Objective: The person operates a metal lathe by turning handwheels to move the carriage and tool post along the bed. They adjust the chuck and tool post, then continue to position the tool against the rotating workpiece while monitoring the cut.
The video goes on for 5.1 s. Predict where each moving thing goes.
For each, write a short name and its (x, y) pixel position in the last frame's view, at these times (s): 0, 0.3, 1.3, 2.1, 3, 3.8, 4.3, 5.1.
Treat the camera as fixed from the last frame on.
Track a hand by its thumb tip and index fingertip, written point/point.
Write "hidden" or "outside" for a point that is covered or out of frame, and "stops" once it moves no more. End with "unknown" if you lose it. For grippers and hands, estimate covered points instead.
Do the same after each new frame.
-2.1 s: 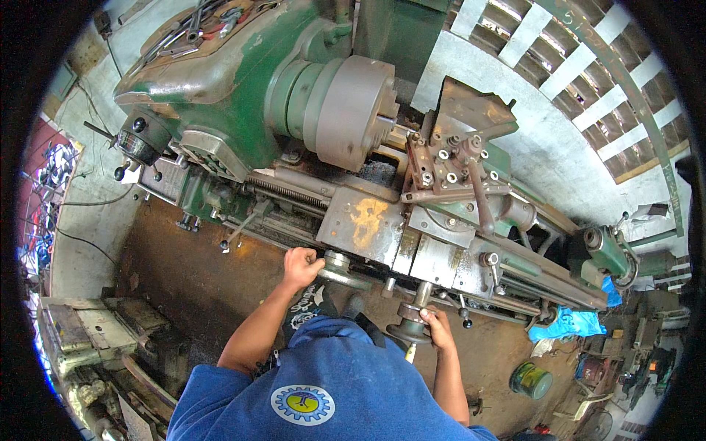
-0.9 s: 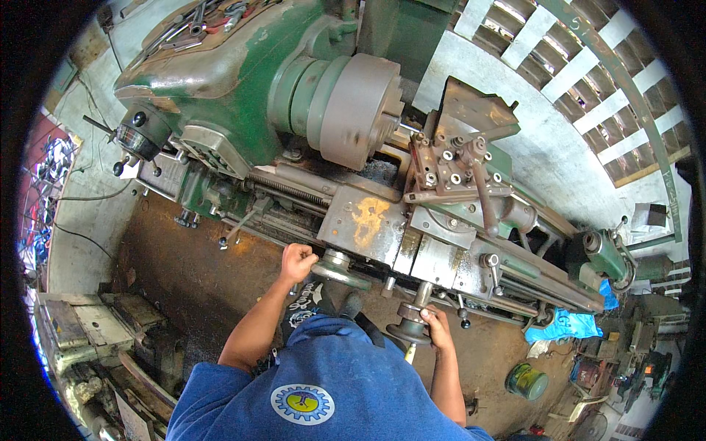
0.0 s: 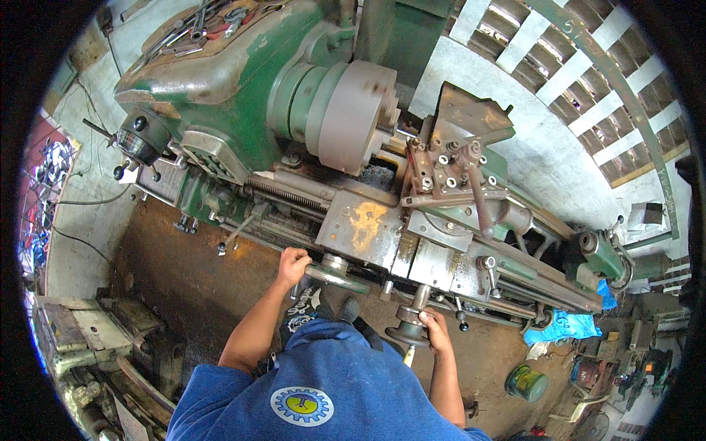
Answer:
left hand: (309, 259)/(299, 262) (308, 258)/(298, 262) (324, 262)/(308, 267) (319, 260)/(305, 265) (315, 258)/(305, 264) (312, 257)/(301, 262) (308, 254)/(305, 260) (316, 266)/(309, 266)

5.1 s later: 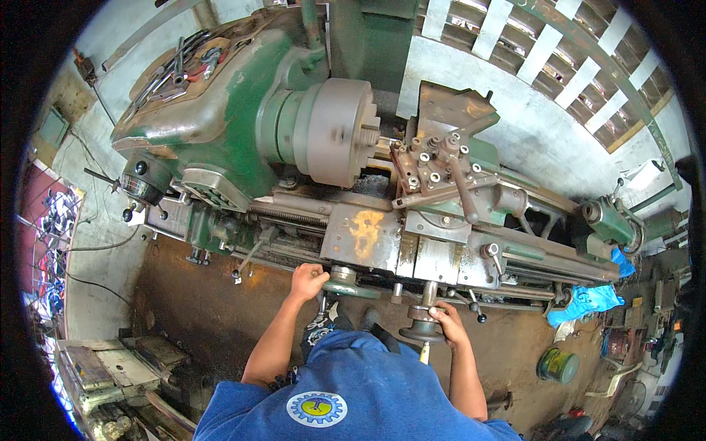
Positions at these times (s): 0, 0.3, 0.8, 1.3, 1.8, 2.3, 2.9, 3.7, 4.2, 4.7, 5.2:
left hand: (327, 276)/(320, 277) (325, 273)/(319, 274) (322, 272)/(317, 274) (320, 271)/(316, 274) (318, 270)/(315, 274) (316, 271)/(314, 275) (317, 264)/(316, 269) (338, 272)/(323, 279) (334, 272)/(324, 274) (330, 271)/(323, 271) (326, 270)/(322, 270)

